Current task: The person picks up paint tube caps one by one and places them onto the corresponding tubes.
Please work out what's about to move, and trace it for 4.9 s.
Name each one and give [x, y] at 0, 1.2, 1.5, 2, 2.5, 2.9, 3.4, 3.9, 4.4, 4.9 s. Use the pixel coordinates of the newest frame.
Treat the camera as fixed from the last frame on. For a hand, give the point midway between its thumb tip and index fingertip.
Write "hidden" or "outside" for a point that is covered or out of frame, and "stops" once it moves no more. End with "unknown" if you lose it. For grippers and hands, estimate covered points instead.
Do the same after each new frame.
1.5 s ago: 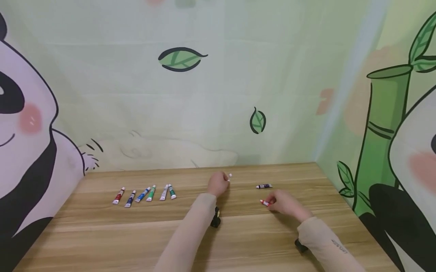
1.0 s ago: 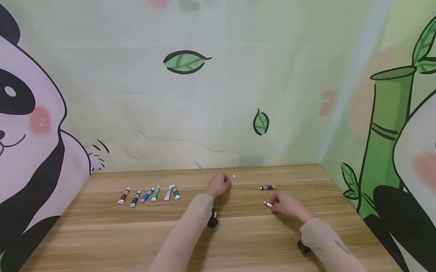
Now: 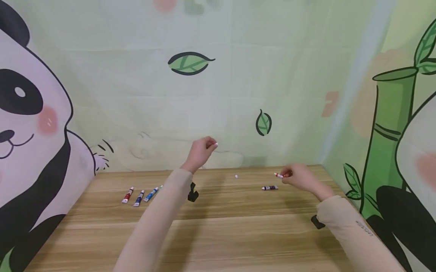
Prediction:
orange-red paint tube: [281, 176] [258, 164] [250, 170] [240, 177] [241, 181] stops
small white tube cap: [216, 144] [217, 159] [221, 167] [227, 174] [228, 178] [228, 179] stops
left hand: [215, 144] [216, 159] [219, 167] [224, 174] [227, 177] [227, 178] [228, 179] [226, 177] [228, 181] [229, 180]
right hand: [274, 176] [253, 165] [244, 170] [235, 177] [235, 180] stops

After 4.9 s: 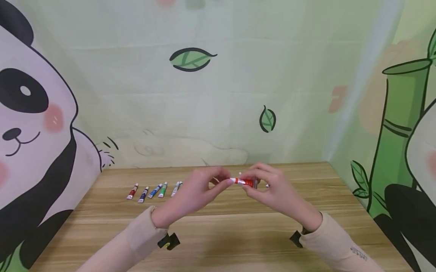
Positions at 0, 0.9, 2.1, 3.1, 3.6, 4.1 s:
orange-red paint tube: [245, 182] [245, 186] [237, 182] [227, 180] [227, 177] [223, 175]
small white tube cap: [232, 180] [233, 181] [226, 179] [221, 171] [224, 166] [220, 164]
left hand: [231, 178] [230, 179] [224, 177] [220, 169] [224, 175] [221, 175]
right hand: [237, 180] [237, 184] [234, 180] [229, 186] [227, 185] [229, 181]

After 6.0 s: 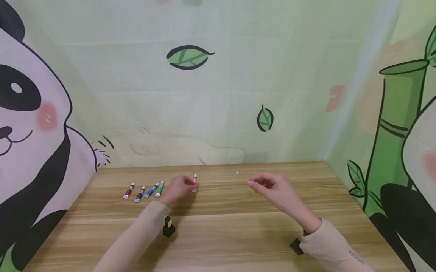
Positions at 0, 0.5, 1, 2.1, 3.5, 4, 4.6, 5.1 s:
left hand: [195, 182] [194, 185] [194, 185] [193, 185] [201, 177] [205, 178] [208, 178] [209, 178]
right hand: [244, 180] [243, 179] [244, 179] [249, 178] [265, 170] [265, 175] [262, 181] [262, 185]

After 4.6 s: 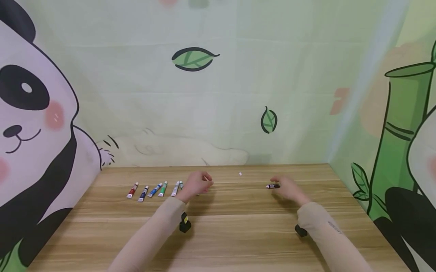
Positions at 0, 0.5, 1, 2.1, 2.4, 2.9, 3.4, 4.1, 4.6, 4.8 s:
small white tube cap: [240, 174] [240, 174] [240, 174] [240, 174] [240, 174] hidden hidden hidden hidden [232, 151]
left hand: [211, 178] [212, 178] [220, 176] [236, 171] [237, 170] [238, 172] [239, 174] [235, 174] [231, 159] [230, 150]
right hand: [265, 182] [265, 186] [268, 187] [272, 189] stops

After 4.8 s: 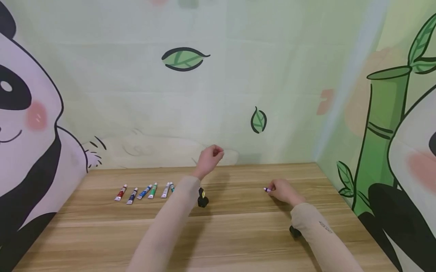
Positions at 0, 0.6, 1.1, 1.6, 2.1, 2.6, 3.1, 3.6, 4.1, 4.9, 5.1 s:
purple paint tube: [268, 190] [269, 190] [267, 189] [257, 174] [248, 157] [237, 166] [232, 170] [231, 175] [229, 177] [229, 179] [228, 181]
small white tube cap: [223, 151] [218, 116] [214, 129] [211, 146] [207, 154] [212, 160] [217, 168] [218, 172] [218, 173] [217, 176] [217, 178]
left hand: [221, 151] [216, 118] [212, 130] [209, 144] [205, 153] [208, 159] [213, 166] [215, 170] [214, 171] [215, 175] [213, 175]
right hand: [262, 188] [262, 188] [260, 187] [250, 172] [239, 157] [228, 165] [223, 170] [222, 175] [221, 175] [221, 178] [220, 179]

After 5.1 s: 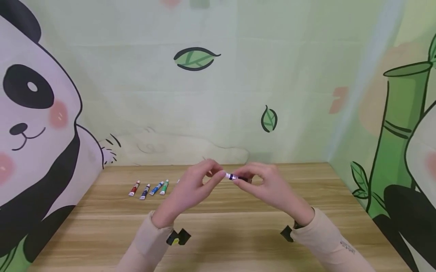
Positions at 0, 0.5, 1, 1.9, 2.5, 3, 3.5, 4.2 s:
small white tube cap: [227, 175] [227, 175] [226, 175] [226, 175] [220, 166] [220, 170] stops

